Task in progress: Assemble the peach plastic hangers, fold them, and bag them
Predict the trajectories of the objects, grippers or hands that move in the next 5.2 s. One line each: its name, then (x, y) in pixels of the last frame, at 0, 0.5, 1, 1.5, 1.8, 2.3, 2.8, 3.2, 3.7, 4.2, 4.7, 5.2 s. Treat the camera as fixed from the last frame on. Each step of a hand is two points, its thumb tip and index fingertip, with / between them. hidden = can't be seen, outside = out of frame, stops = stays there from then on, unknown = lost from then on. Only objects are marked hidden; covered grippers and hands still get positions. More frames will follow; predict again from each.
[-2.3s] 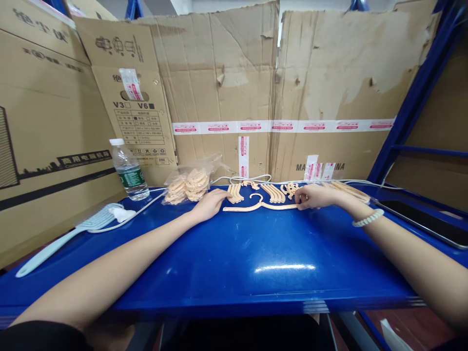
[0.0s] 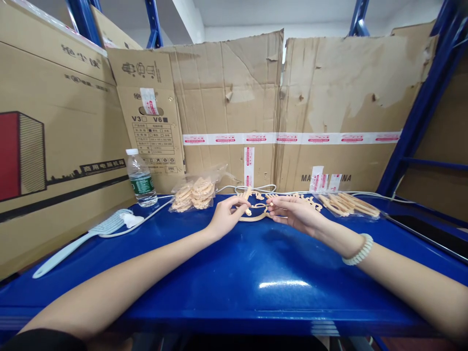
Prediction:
peach plastic hanger hook: (262, 198) (262, 199) (273, 202) (267, 204) (268, 202) (271, 204) (267, 205) (263, 201) (263, 200) (261, 201) (261, 201) (254, 208)
peach plastic hanger arm: (245, 199) (248, 199) (238, 213) (240, 215) (241, 216) (242, 218) (244, 211) (240, 210) stops
peach plastic hanger arm: hidden hidden hidden hidden hidden hidden hidden hidden (273, 200) (272, 198) (261, 198) (274, 204)
left hand: (247, 205)/(250, 207) (251, 211)/(241, 189) (259, 226)/(249, 220) (259, 225)/(247, 222) (261, 226)/(250, 226) (263, 228)/(251, 228) (260, 224)/(253, 219) (265, 227)/(256, 221) (264, 225)/(257, 219) (265, 224)/(257, 220) (265, 226)/(257, 220) (263, 226)/(250, 214)
right hand: (271, 201)/(268, 202) (270, 209)/(271, 202) (265, 216)/(266, 214) (264, 220)/(265, 219) (264, 220)/(267, 219) (263, 222)/(268, 220) (259, 225)/(263, 224) (262, 213)/(262, 216) (276, 212)/(273, 212) (279, 190)/(279, 190) (272, 211)/(268, 199) (264, 221)/(265, 213)

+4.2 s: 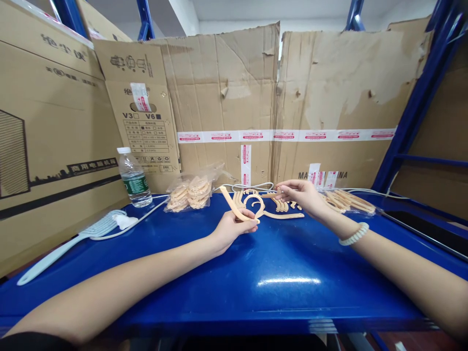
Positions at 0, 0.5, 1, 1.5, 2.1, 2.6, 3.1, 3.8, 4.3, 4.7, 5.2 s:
peach plastic hanger hook: (258, 199) (259, 199) (251, 206) (248, 206) (252, 202) (252, 193) (269, 184) (262, 206) stops
peach plastic hanger arm: (235, 209) (235, 209) (235, 208) (237, 207) (237, 207) (237, 203) (244, 203) (245, 221) stops
peach plastic hanger arm: (269, 196) (258, 196) (272, 202) (271, 202) (268, 199) (277, 200) (284, 202) (283, 219) stops
left hand: (262, 223)/(254, 218) (262, 225)/(254, 219) (260, 225)/(247, 212) (260, 225)/(248, 212) (260, 226)/(247, 213) (257, 217)/(246, 210) (238, 200)/(235, 196) (237, 223)/(235, 221) (239, 224)/(242, 217) stops
right hand: (276, 188)/(277, 188) (269, 209)/(265, 197) (262, 220)/(262, 211) (261, 221)/(261, 213) (260, 224)/(260, 217) (262, 216)/(267, 209) (288, 202)/(290, 200) (291, 220)/(293, 218) stops

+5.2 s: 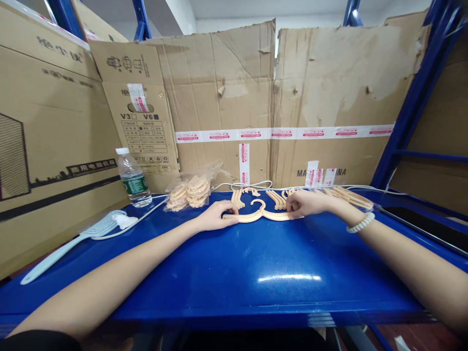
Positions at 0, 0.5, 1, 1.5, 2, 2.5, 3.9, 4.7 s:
left hand: (239, 219)/(239, 218) (237, 218)/(237, 216) (226, 208)/(232, 206) (223, 208)/(230, 207) (223, 209)/(228, 210) (219, 211)/(226, 215) (221, 208)/(227, 214) (217, 214)/(223, 218)
right hand: (292, 218)/(290, 216) (288, 209)/(294, 212) (301, 210)/(302, 211) (304, 216)/(313, 215) (306, 218)/(315, 217) (321, 221)/(318, 220) stops

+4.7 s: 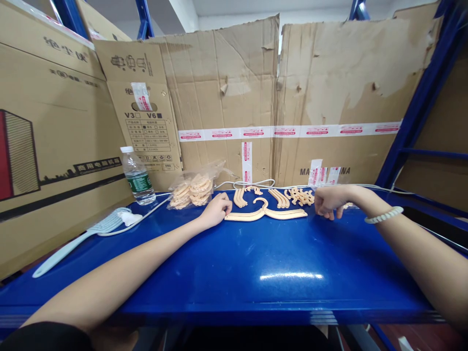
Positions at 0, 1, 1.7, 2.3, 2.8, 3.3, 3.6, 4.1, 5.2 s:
peach plastic hanger hook: (258, 191) (258, 191) (257, 191) (262, 188) (274, 207) (274, 205) (276, 204) (262, 185) (266, 200)
peach plastic hanger arm: (236, 199) (236, 199) (236, 199) (235, 200) (231, 197) (244, 192) (250, 207) (237, 213) (238, 219)
left hand: (220, 212)/(226, 216) (224, 208)/(230, 214) (221, 207)/(233, 208) (228, 207)/(240, 205) (230, 204)/(234, 206) (246, 197)/(249, 196) (258, 219)/(253, 206) (262, 223)/(252, 221) (263, 226)/(254, 226)
right hand: (324, 217)/(323, 219) (265, 187)/(264, 188) (255, 194)/(257, 191) (266, 190)/(268, 195) (275, 210)/(274, 208) (275, 204)/(273, 206) (277, 202)/(274, 203) (276, 199)/(274, 191) (264, 221)/(265, 221)

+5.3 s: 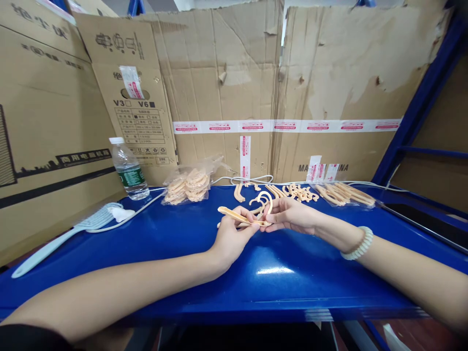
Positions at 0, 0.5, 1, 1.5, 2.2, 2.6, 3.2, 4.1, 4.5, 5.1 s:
peach plastic hanger hook: (267, 196) (272, 195) (271, 196) (270, 197) (264, 193) (263, 193) (261, 190) (252, 199) (250, 200) (246, 173)
peach plastic hanger arm: (236, 215) (236, 216) (237, 214) (234, 207) (237, 207) (237, 207) (234, 206) (233, 205) (232, 204) (224, 188)
peach plastic hanger arm: hidden hidden hidden hidden (275, 192) (275, 191) (259, 184) (270, 194) (270, 197) (275, 195)
left hand: (262, 223)/(253, 223) (265, 223)/(254, 221) (265, 223)/(254, 223) (258, 217)/(245, 211) (266, 220)/(261, 216) (266, 219)/(260, 216) (264, 218)/(257, 214) (260, 222)/(253, 216) (261, 223)/(254, 217) (246, 198)/(243, 196)
right hand: (263, 220)/(265, 219) (259, 222)/(267, 216) (261, 222)/(267, 215) (258, 220)/(264, 214) (278, 199)/(273, 196) (278, 195)/(275, 197) (275, 193)/(275, 183) (261, 218)/(260, 208) (259, 226)/(261, 214) (276, 196)/(277, 192)

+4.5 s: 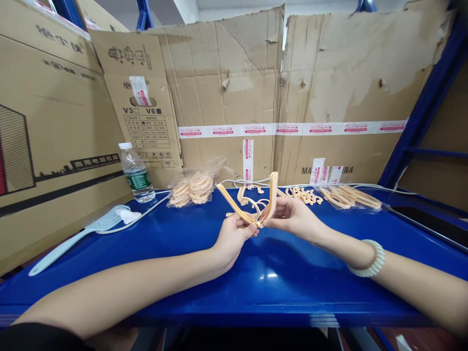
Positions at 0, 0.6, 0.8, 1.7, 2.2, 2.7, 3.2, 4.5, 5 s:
peach plastic hanger arm: hidden (247, 228) (247, 228) (247, 228) (254, 224) (251, 220) stops
peach plastic hanger hook: (253, 203) (249, 176) (261, 179) (262, 211) (261, 206) stops
peach plastic hanger arm: (235, 207) (230, 191) (238, 194) (251, 232) (254, 228) (251, 224) stops
peach plastic hanger arm: (273, 200) (277, 197) (284, 200) (288, 231) (286, 227) (283, 223) (283, 223) (283, 222) (287, 223)
left hand: (263, 226)/(257, 219) (249, 201)/(246, 199) (242, 195)/(237, 192) (240, 232)/(243, 229) (247, 228)/(247, 226) (245, 224)/(251, 213) (242, 225)/(249, 217) (252, 222)/(253, 218) (252, 223)/(255, 216)
right hand: (262, 228)/(263, 217) (278, 199)/(280, 195) (291, 204)/(289, 201) (304, 231)/(297, 223) (294, 231)/(294, 221) (293, 224)/(288, 219) (293, 226)/(290, 220) (293, 221)/(294, 219) (299, 219)/(293, 211)

